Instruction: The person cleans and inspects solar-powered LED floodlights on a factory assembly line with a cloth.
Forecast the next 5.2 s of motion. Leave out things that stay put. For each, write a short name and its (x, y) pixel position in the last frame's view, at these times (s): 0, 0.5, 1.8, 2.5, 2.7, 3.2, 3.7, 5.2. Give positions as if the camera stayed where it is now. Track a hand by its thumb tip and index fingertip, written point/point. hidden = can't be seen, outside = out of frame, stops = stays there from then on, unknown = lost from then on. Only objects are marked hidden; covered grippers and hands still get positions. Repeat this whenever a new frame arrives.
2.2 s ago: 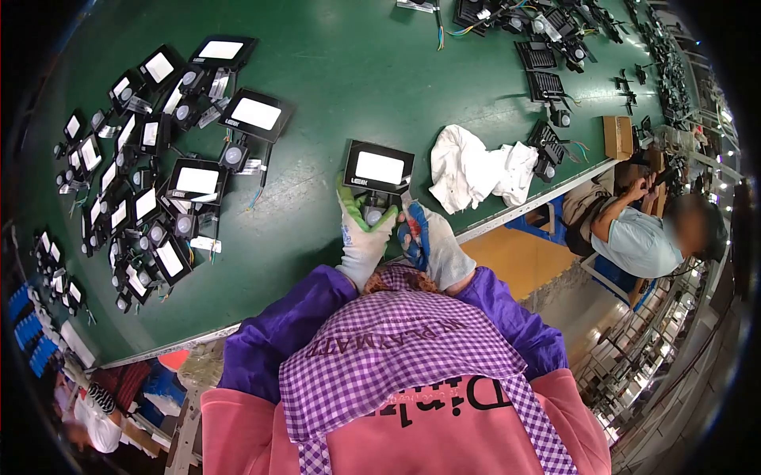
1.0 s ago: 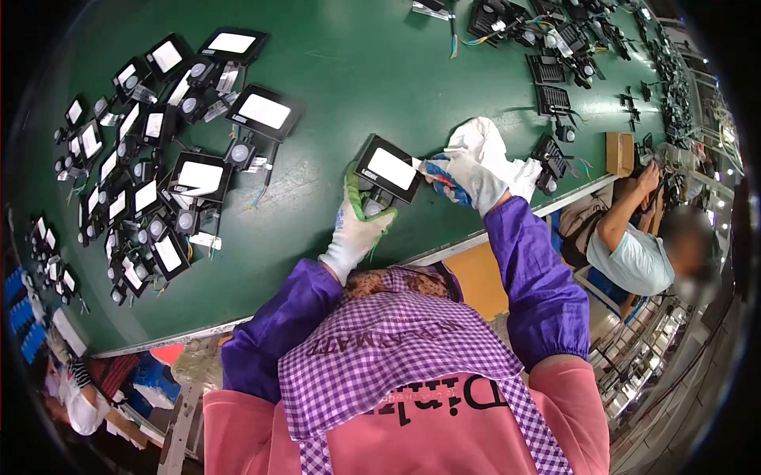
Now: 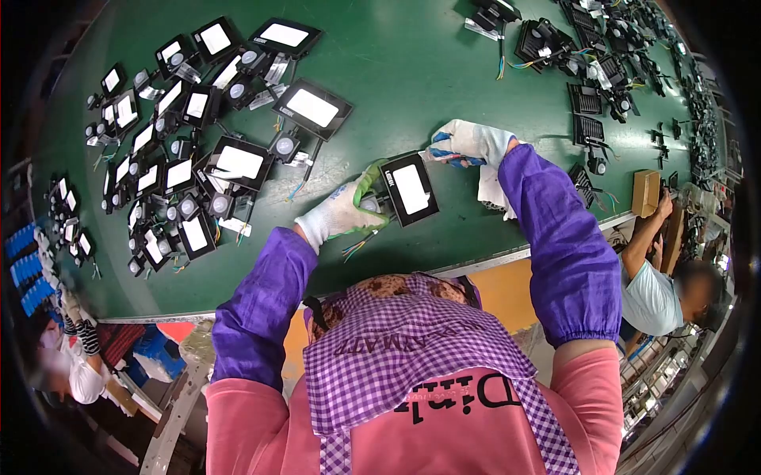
black LED floodlight with sensor: (409, 189) (410, 194) (411, 204) (404, 202) (402, 196) (416, 204) (421, 205) (326, 25)
white cloth: (493, 190) (493, 190) (493, 190) (493, 190) (493, 190) (518, 193) (469, 163) (486, 195)
blue scraper knife: (440, 154) (402, 166) (419, 229) (405, 200) (394, 171) hidden hidden hidden
left hand: (381, 223)/(382, 166) (382, 221)/(384, 167) (388, 221)/(387, 165) (388, 223)/(391, 165) (387, 223)/(392, 166) (399, 228)/(391, 174) (411, 224)/(403, 179) (329, 50)/(314, 37)
right hand: (430, 149)/(440, 159) (393, 165)/(407, 170) (421, 244)/(421, 227) (411, 220)/(407, 198) (399, 192)/(396, 172) (492, 176)/(507, 163) (425, 132)/(437, 133) (450, 161)/(455, 167)

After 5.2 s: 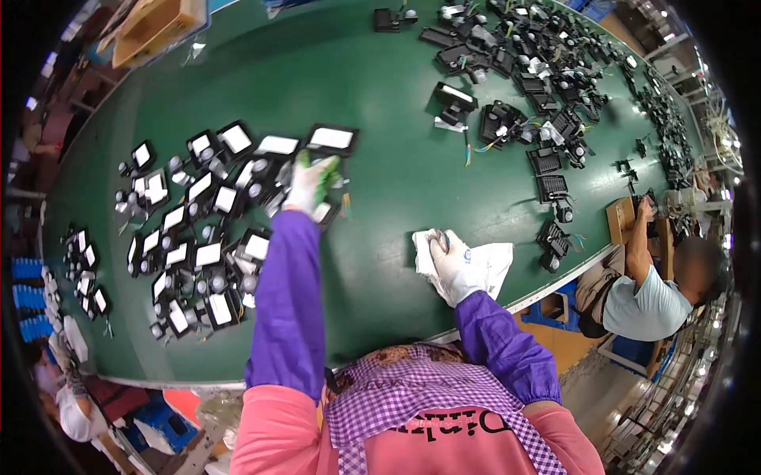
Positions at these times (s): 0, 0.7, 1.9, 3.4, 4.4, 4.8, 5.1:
black LED floodlight with sensor: (331, 140) (226, 158) stops
white cloth: (466, 264) (494, 275) (552, 245) (589, 72) (553, 110) (544, 131) (546, 96)
black LED floodlight with sensor: hidden hidden (418, 181) hidden (326, 222) stops
heap of black ribbed floodlights: (523, 53) (523, 53) (523, 53) (532, 91) (496, 149) (472, 169) (480, 173)
left hand: (332, 159)/(319, 147) (229, 169)/(208, 168) (482, 211)/(475, 180) (548, 41)/(542, 33) (508, 91)/(498, 66) (470, 115)/(469, 84) (473, 108)/(468, 87)
right hand: (432, 240)/(438, 245) (491, 263)/(492, 262) (566, 207)/(565, 200) (579, 61)/(575, 56) (531, 96)/(524, 91) (518, 127)/(511, 120) (539, 85)/(536, 87)

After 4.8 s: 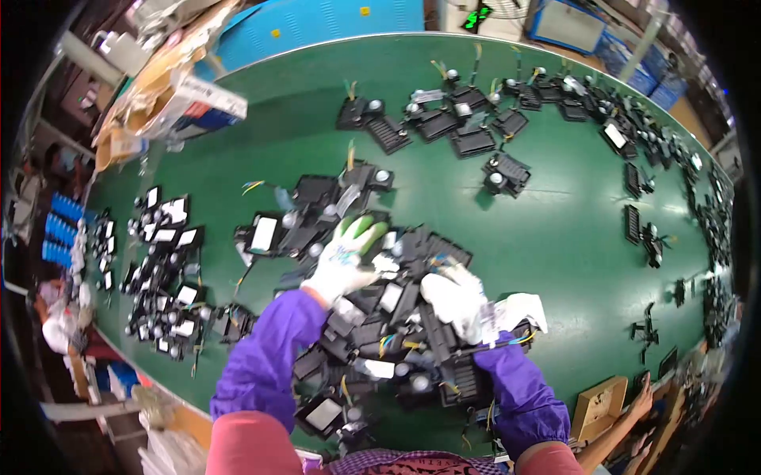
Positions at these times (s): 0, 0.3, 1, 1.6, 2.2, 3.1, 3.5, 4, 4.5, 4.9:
white cloth: (476, 309) (468, 272) (478, 116) (532, 240) outside hidden hidden hidden (237, 466) (206, 382)
heap of black ribbed floodlights: (386, 321) (383, 305) stops
small bunch of black ribbed floodlights: (440, 125) (440, 125) (445, 131) (435, 225) (390, 221) (390, 221) (390, 221) (390, 221) (390, 221) hidden
left hand: (375, 267)/(382, 227) (324, 281)/(354, 241) (424, 119)/(417, 92) (426, 249)/(441, 208) unknown
right hand: (435, 297)/(431, 284) (466, 248)/(462, 250) (473, 119)/(471, 110) (470, 226)/(475, 215) unknown

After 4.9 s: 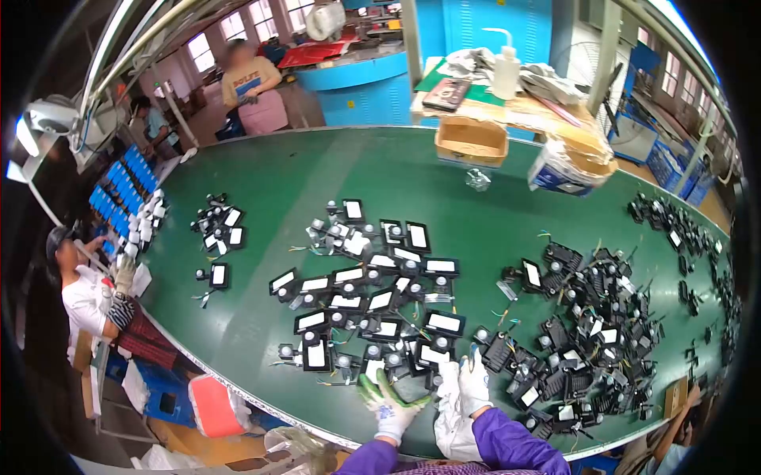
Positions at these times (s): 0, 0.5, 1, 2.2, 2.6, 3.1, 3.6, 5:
black LED floodlight with sensor: (441, 267) (444, 262) (406, 219) hidden hidden hidden hidden hidden
white cloth: (452, 416) (437, 376) (403, 271) (374, 375) (432, 285) (381, 234) (463, 404) (500, 456)
black LED floodlight with sensor: (529, 395) (529, 395) (529, 395) (529, 395) (529, 395) (529, 395) (529, 395) (505, 424)
black LED floodlight with sensor: (444, 323) (442, 290) (448, 232) (448, 232) (446, 229) (382, 182) (400, 185) hidden
black LED floodlight with sensor: hidden hidden hidden hidden hidden hidden (528, 373) (523, 397)
heap of white-faced floodlights: (363, 303) (370, 290) (351, 228) (332, 172) (330, 179) (338, 172) (340, 178) (340, 178)
left hand: (428, 402)/(374, 371) (421, 360)/(365, 341) (389, 269)/(343, 254) (309, 322)/(264, 302) (320, 245)/(295, 218) (337, 210)/(314, 196) (380, 293)/(373, 281) (516, 414)/(534, 389)
right hand: (463, 362)/(472, 349) (445, 323)/(455, 312) (412, 229)/(415, 221) (380, 354)/(383, 346) (454, 243)/(448, 247) (390, 212)/(390, 215) (461, 395)/(451, 388) (518, 446)/(517, 450)

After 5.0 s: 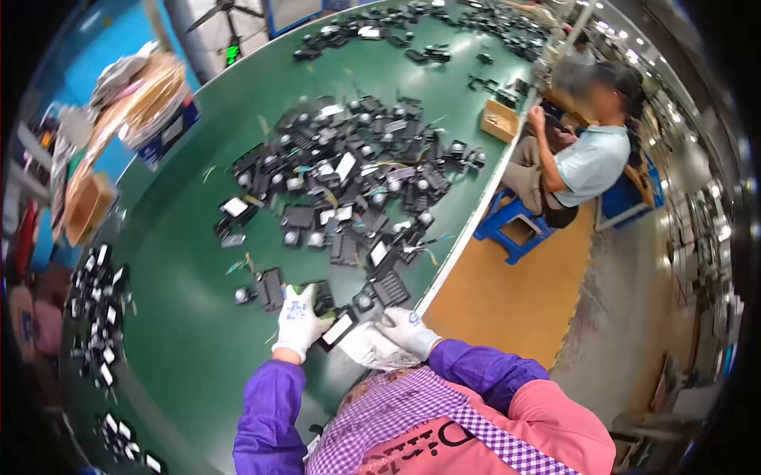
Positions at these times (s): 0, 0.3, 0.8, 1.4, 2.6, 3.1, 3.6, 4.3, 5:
white cloth: (375, 346) (380, 349) (380, 341) (331, 381) (318, 364) (311, 358) (341, 349) (344, 324) (333, 336)
black LED floodlight with sensor: (338, 328) (325, 360) (329, 356) (253, 403) (291, 375) (292, 372) (294, 375) (291, 366) (292, 350)
black LED floodlight with sensor: (319, 297) (288, 269) stops
left hand: (327, 316)/(313, 286) (337, 346)/(322, 325) (344, 352)/(340, 335) (249, 417)/(246, 405) (293, 384)/(278, 379) (297, 381)/(287, 376) (297, 385)/(293, 372) (299, 379)/(297, 375) (313, 366)/(289, 345)
right hand: (376, 324)/(385, 323) (384, 318)/(390, 315) (387, 302)/(393, 306) (306, 384)/(303, 378) (321, 327)/(328, 321) (334, 364)/(325, 354) (349, 357)/(351, 323) (355, 360)/(344, 345) (323, 359)/(324, 341)

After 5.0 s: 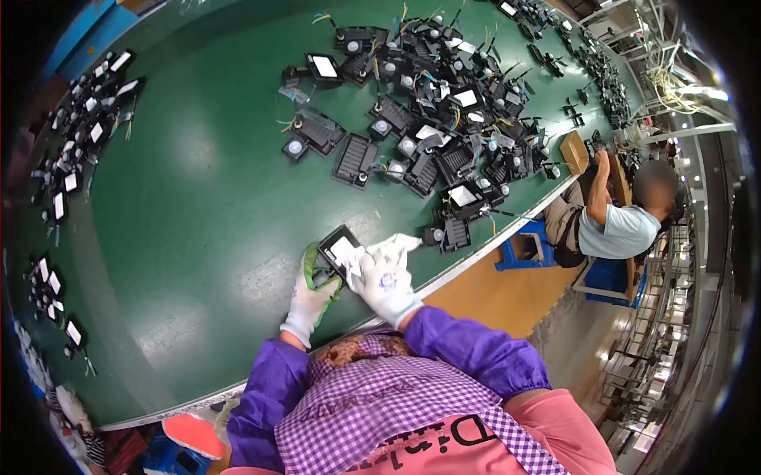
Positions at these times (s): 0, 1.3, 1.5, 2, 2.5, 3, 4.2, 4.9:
white cloth: (378, 255) (356, 245) (358, 227) (358, 212) (356, 230) (341, 240) (367, 240) (371, 239)
right hand: (353, 276)/(362, 256) (324, 249)/(335, 235) (335, 235)/(343, 221) (337, 213)/(347, 205) (341, 225)/(347, 220) (329, 231)/(337, 226) (347, 232)/(348, 233) (352, 232)/(350, 231)

